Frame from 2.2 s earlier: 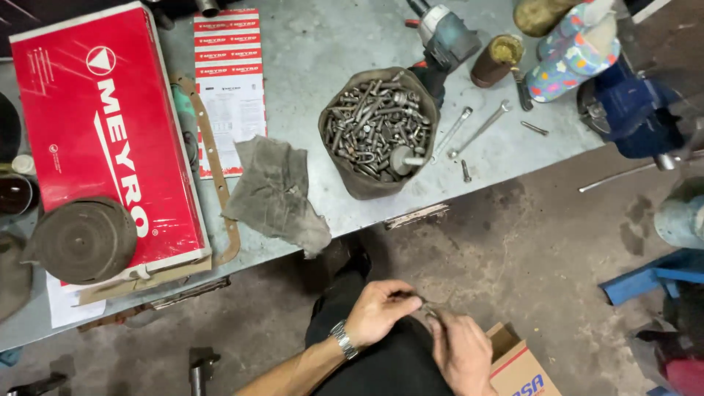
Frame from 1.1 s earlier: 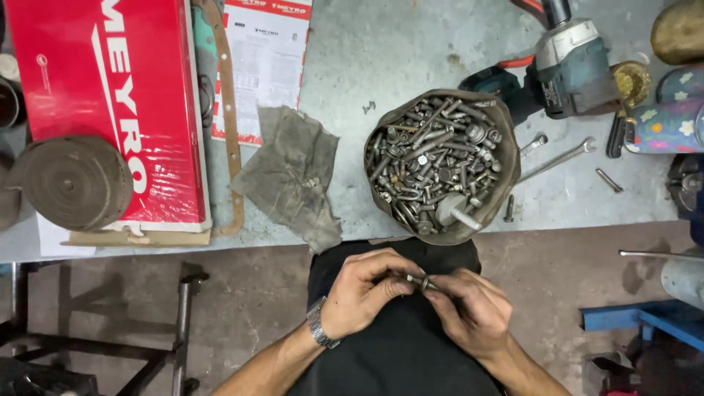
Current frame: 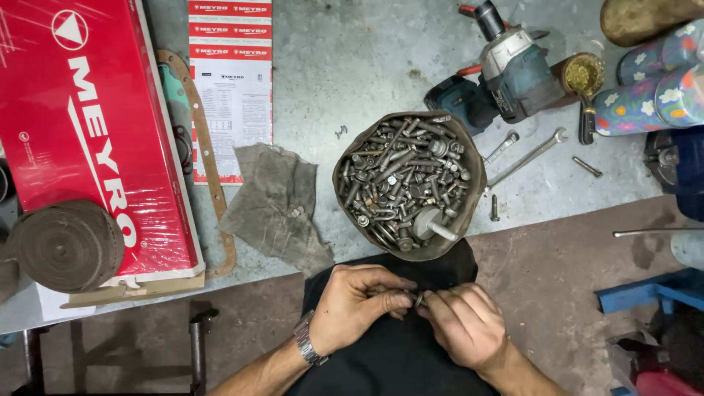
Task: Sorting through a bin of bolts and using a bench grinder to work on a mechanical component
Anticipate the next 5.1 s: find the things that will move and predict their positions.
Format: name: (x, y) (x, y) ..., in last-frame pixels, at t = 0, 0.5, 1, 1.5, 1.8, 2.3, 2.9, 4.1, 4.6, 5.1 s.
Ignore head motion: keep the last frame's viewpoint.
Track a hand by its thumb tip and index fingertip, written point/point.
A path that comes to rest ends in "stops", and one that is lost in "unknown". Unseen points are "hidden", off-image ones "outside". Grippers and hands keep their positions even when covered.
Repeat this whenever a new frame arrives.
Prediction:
short dark bolt: (494, 208) (494, 208) (494, 208) (494, 208) (494, 208) hidden hidden (449, 273) (499, 209) (464, 255)
small steel bolt: (417, 299) (409, 297) (409, 290) (403, 295) hidden hidden hidden hidden hidden hidden
small round washer: (419, 299) (411, 298) (411, 291) (405, 296) hidden hidden hidden hidden hidden (545, 119)
left hand: (411, 302)/(414, 288) (406, 289)/(400, 296) (407, 296)/(403, 282) (400, 295)/(385, 292) (361, 248)/(360, 266) (375, 258)/(369, 260) (427, 195)/(426, 170) (423, 273)/(422, 285) (414, 270)/(422, 267) (433, 277)/(441, 263)
right hand: (421, 308)/(428, 298) (412, 302)/(417, 296) (419, 296)/(418, 292) (413, 298)/(409, 296) (474, 269)/(500, 223) (480, 218)/(488, 212) (454, 201)/(460, 183) (444, 284)/(440, 274) (487, 214)/(489, 208) (466, 274)/(464, 251)

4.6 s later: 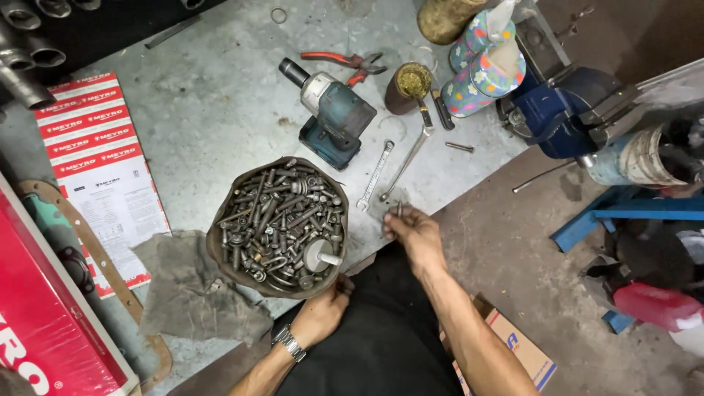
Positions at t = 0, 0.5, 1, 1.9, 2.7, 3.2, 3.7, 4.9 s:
short dark bolt: (398, 210) (369, 266) (341, 316) (311, 330) (311, 318) (302, 316) (328, 290) (392, 175)
left hand: (345, 294)/(352, 288) (338, 302)/(346, 283) (332, 316)/(337, 302) (325, 329)/(324, 321) (322, 328)/(329, 312) (324, 306)/(325, 332) (335, 300)/(336, 296) (295, 308)/(270, 319)
right hand: (386, 219)/(387, 213) (380, 283)/(375, 261) (368, 327)/(361, 309) (356, 329)/(354, 314) (351, 293)/(373, 326) (344, 318)/(348, 311) (352, 277)/(370, 303) (408, 270)/(414, 281)

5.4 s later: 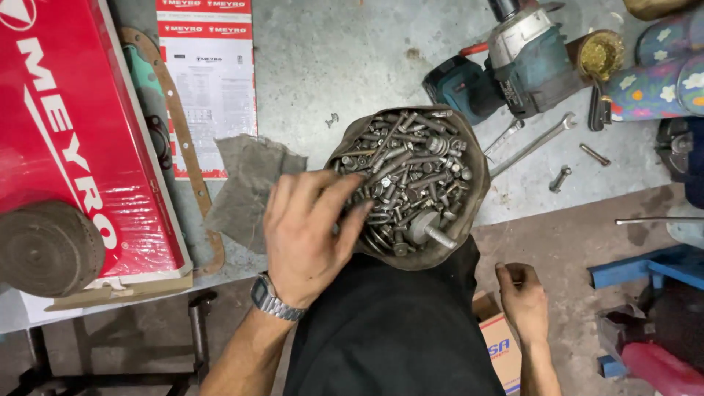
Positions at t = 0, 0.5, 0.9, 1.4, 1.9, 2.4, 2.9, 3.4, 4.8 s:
long steel bolt: hidden hidden (434, 208) (447, 252) (439, 263) (417, 308) (401, 305) (407, 285) (406, 304)
left hand: (374, 205)/(359, 184) (421, 200)/(412, 182) (416, 200)/(413, 194) (429, 250)/(427, 235) (430, 265)/(426, 248) (406, 312)/(396, 304) (390, 276)/(371, 320) (387, 286)/(395, 273) (404, 309)/(391, 298)
right hand: (501, 268)/(503, 274) (559, 191)/(572, 196) (537, 209)/(540, 209) (451, 268)/(460, 249) (461, 281)/(445, 286) (434, 308)/(424, 317) (420, 316)/(420, 300) (436, 285)/(428, 311) (418, 297)/(417, 326)

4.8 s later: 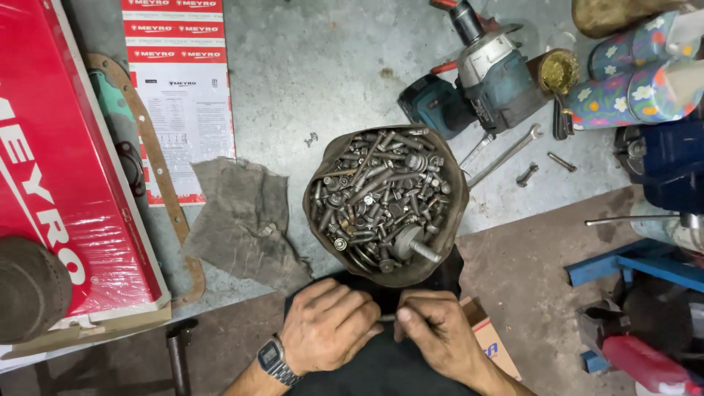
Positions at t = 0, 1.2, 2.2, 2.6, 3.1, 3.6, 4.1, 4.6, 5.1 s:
long steel bolt: (388, 318) (444, 327) (450, 312) (447, 306) (448, 302) (452, 293) (485, 300) hidden hidden
thick bolt with large metal disc: (411, 243) (426, 236) (386, 136) (409, 155) (397, 144) stops
small metal pulley: hidden hidden hidden hidden (380, 257) (380, 228) (379, 191) hidden hidden
left hand: (386, 324)/(373, 313) (409, 237)/(409, 224) (369, 208)/(411, 136) (367, 191)/(417, 180) (383, 239)/(368, 235) (379, 250)/(375, 229) (332, 195)/(339, 176) (306, 228)/(304, 192) (398, 294)/(385, 256)
right hand: (399, 310)/(401, 340) (451, 323)/(447, 315) (458, 305)/(456, 304) (460, 297)/(457, 299) (461, 293)/(457, 294) (468, 284)/(462, 286) (477, 297)/(476, 297) (382, 266)/(400, 252) (377, 208)/(402, 202)

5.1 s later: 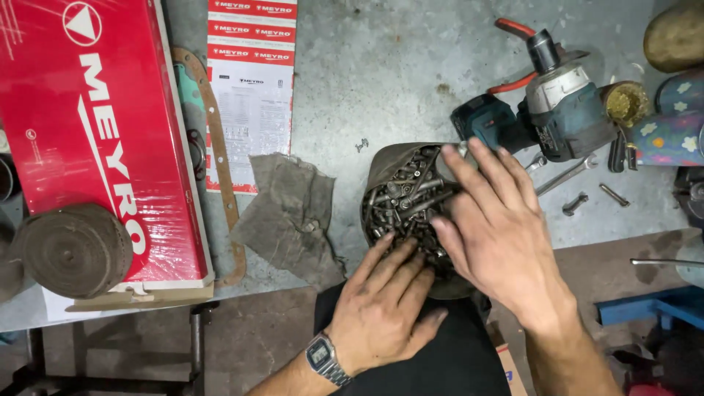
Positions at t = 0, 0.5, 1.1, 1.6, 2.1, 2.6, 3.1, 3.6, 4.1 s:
long steel bolt: hidden hidden hidden (478, 295) (463, 276) (458, 285) (495, 294) (504, 296) (500, 302)
thick bolt with large metal disc: (453, 161) (461, 184) (438, 206) (460, 220) (465, 234) (466, 256) stops
left hand: (446, 307)/(434, 268) (436, 229)/(436, 170) (416, 266)/(414, 255) (440, 241)/(454, 197) (433, 273)/(440, 255) (368, 210)/(364, 196) (486, 233)/(482, 183) (449, 252)/(459, 221) (461, 211)/(493, 183)
right hand: (434, 222)/(457, 218) (460, 270)/(465, 258) (456, 260)/(466, 257) (491, 299)/(480, 291) (481, 262)/(472, 259) (476, 280)/(479, 275) (513, 300)/(509, 293) (513, 306)/(513, 299) (507, 308)/(507, 304)

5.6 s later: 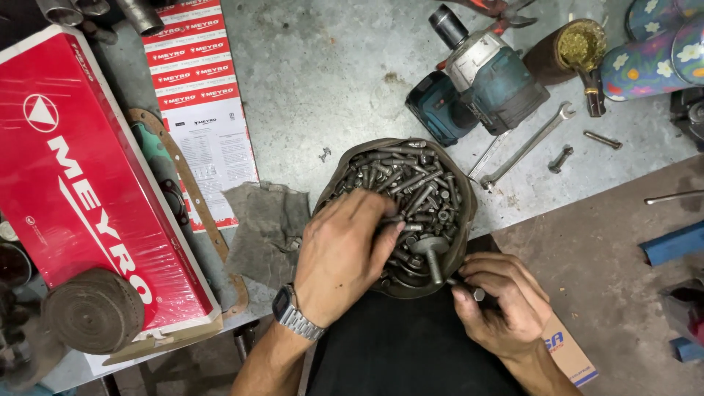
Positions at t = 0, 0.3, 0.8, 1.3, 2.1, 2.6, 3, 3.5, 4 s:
long steel bolt: (465, 288) (463, 289) (464, 297) (468, 302) (471, 314) (463, 310) (454, 307) (466, 314) (435, 332)
small dark nut: hidden hidden hidden hidden hidden (377, 196) (384, 214) (321, 220) hidden
left hand: (399, 223)/(389, 212) (373, 216)/(367, 179) (414, 174)/(414, 172) (413, 160)/(418, 176) (418, 155)/(403, 163) (384, 205)/(383, 189) (386, 224)/(385, 205) (321, 234)/(337, 213) (410, 349)/(426, 341)
right hand: (455, 285)/(472, 283) (451, 286)/(469, 284) (452, 295)/(469, 291) (459, 302)/(475, 297) (461, 313)/(477, 308) (451, 309)/(468, 305) (446, 307)/(459, 301) (446, 312)/(462, 311) (431, 340)/(428, 326)

